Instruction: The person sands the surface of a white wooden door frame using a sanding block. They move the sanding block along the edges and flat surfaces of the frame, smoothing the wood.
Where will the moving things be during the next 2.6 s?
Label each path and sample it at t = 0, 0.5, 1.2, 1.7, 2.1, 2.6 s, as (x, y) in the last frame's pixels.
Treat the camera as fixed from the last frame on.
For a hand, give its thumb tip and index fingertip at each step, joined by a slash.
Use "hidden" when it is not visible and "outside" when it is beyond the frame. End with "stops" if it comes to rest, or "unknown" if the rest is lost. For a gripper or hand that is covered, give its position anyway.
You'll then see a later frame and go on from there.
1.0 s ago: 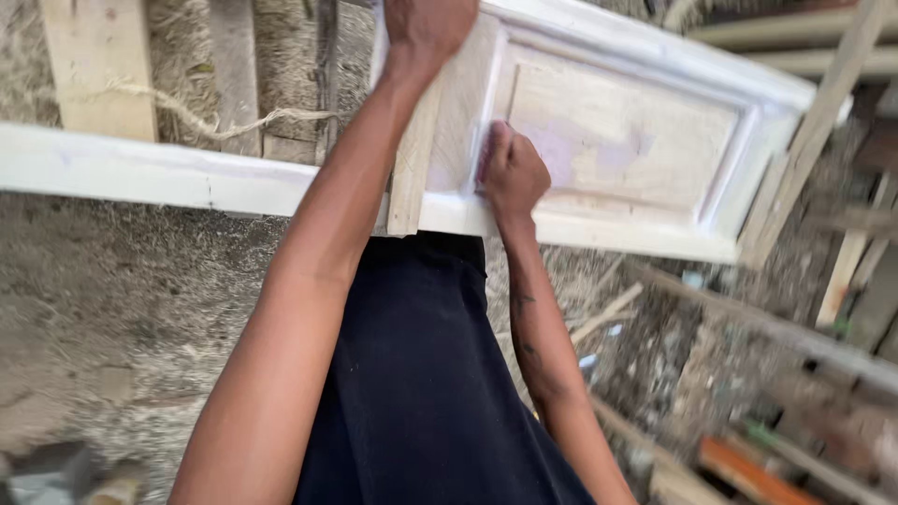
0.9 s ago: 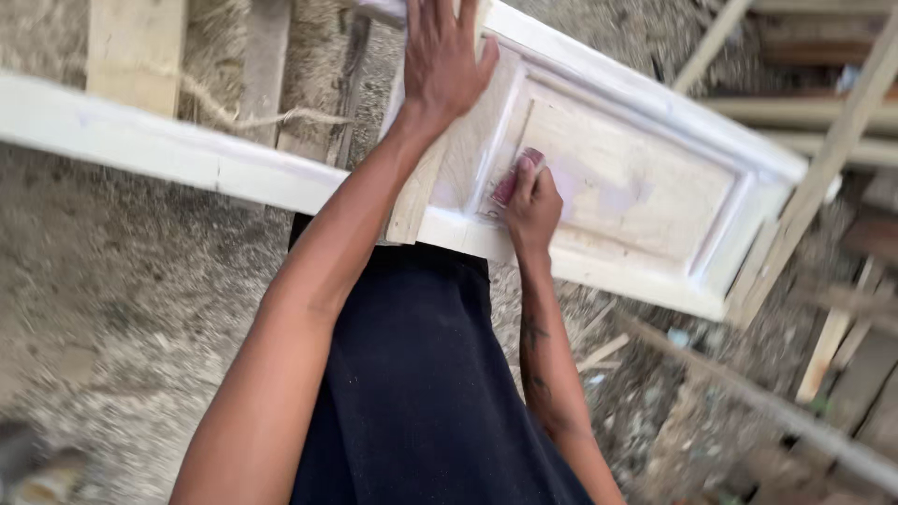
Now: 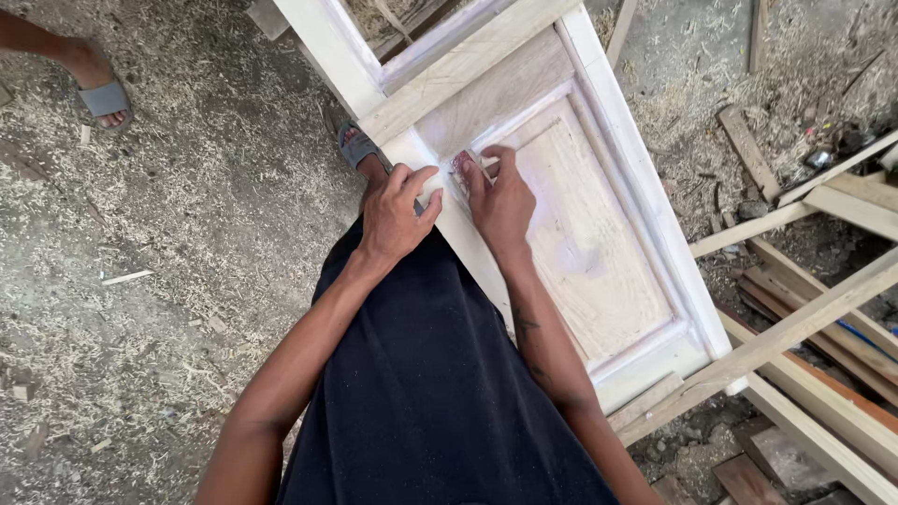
small reddish sanding block: (464, 167) (495, 156) (480, 165) (512, 144) (498, 162) hidden
left hand: (440, 196)/(435, 173) (448, 194)/(445, 172) (454, 176)/(453, 157) (450, 170)/(451, 153) (453, 168)/(458, 157) (468, 130)/(474, 113)
right hand: (467, 168)/(481, 161) (483, 172)/(487, 151) (475, 164)/(479, 152) (495, 140)/(502, 133) (496, 148)/(506, 140) (535, 119)/(539, 103)

